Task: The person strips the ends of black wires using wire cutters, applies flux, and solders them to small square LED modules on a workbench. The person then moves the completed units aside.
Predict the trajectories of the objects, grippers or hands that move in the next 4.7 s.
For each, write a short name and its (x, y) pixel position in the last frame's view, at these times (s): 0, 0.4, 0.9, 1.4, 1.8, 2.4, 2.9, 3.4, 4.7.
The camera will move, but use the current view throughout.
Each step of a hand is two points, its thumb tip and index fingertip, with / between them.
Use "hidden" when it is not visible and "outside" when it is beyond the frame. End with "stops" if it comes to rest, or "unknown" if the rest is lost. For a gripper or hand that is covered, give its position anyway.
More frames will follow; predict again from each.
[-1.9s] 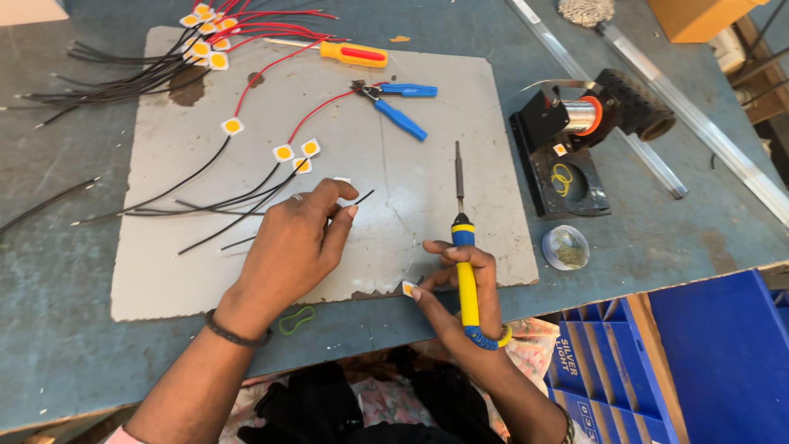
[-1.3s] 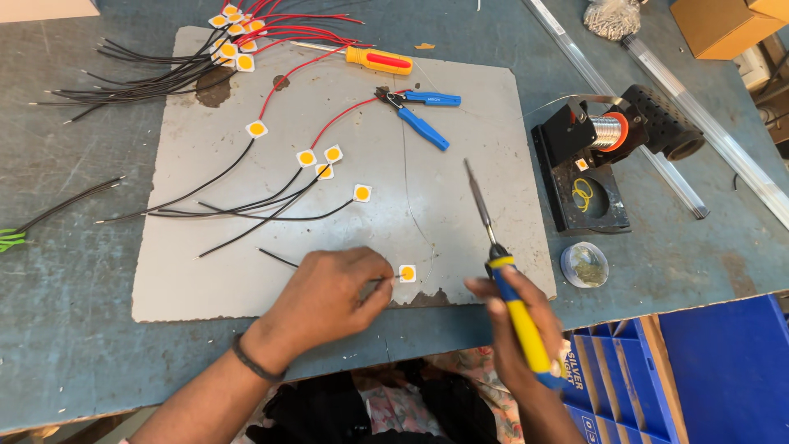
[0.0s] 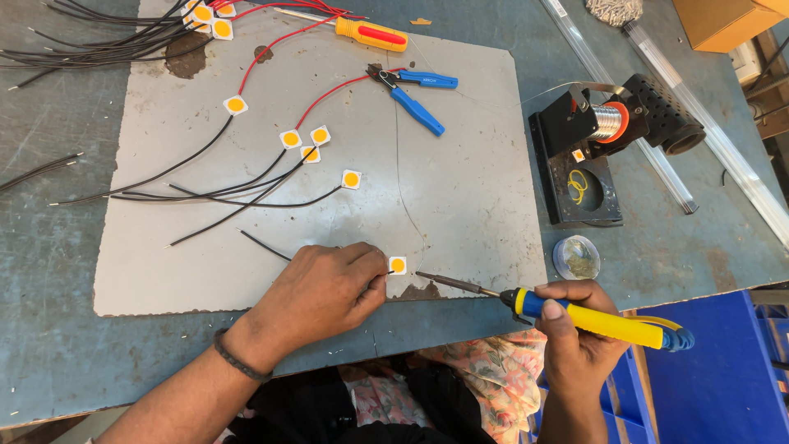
yellow and blue soldering iron: (549, 308) (550, 314) (543, 305) (528, 302) (527, 302) (525, 304) (524, 301) (530, 300) (529, 290)
short black wire: (282, 257) (285, 253) (294, 254) stops
right hand: (551, 301)/(551, 293) (559, 307)/(557, 298) (547, 297)/(547, 288) (524, 294)/(526, 285) (520, 294)/(521, 285) (519, 299)/(520, 289) (513, 293)/(513, 283) (523, 293)/(522, 283) (523, 280)/(521, 275)

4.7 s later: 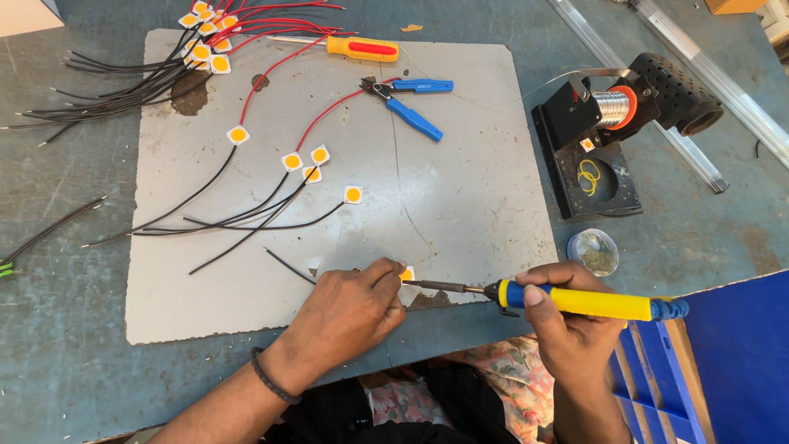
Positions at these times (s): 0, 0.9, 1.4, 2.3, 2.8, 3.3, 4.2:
yellow and blue soldering iron: (539, 297) (559, 299) (633, 309) (647, 288) (649, 280) (653, 270) outside
small square LED module: (407, 274) (407, 274) (360, 226) stops
LED module with black wire: (319, 155) (319, 155) (319, 155) (345, 152) (371, 209) stops
LED module with black wire: (312, 174) (312, 174) (312, 174) (337, 176) (378, 224) stops
LED module with red and black wires: (238, 134) (238, 134) (238, 134) (238, 134) (238, 134) (288, 139) hidden
LED module with red and black wires: (292, 162) (292, 162) (292, 162) (292, 162) (292, 162) (305, 148) hidden
left hand: (396, 299)/(387, 291) (397, 301)/(386, 297) (279, 198)/(196, 171) (335, 207)/(314, 194) (300, 191)/(231, 162) (283, 180)/(269, 172) (227, 63)/(193, 71)
right hand: (531, 288)/(530, 282) (559, 291)/(560, 280) (655, 319)/(645, 310) (672, 293)/(659, 288) (674, 283)/(660, 280) (674, 279)/(663, 276) outside

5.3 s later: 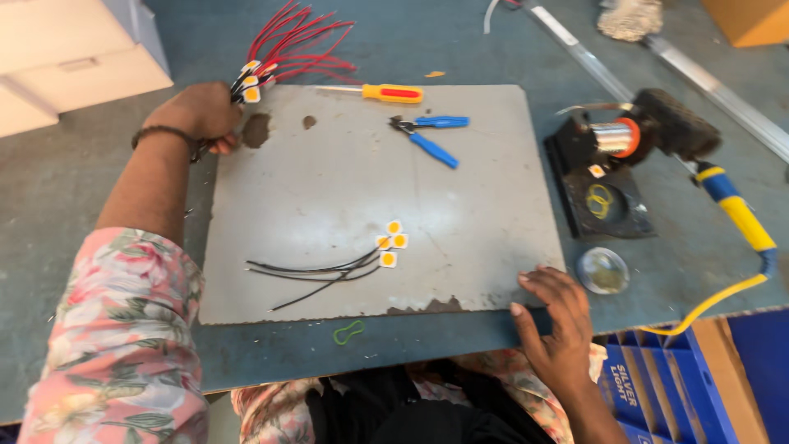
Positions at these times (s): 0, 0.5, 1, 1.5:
bunch of LED modules with red and black wires: (253, 81) (208, 70) (147, 67) (94, 11)
left hand: (253, 118)/(240, 133) (196, 78)/(186, 91) (128, 88)/(111, 101) outside/(63, 18)
right hand: (514, 306)/(524, 283) (416, 264)/(445, 216) (342, 264)/(375, 207) (321, 222)/(343, 172)

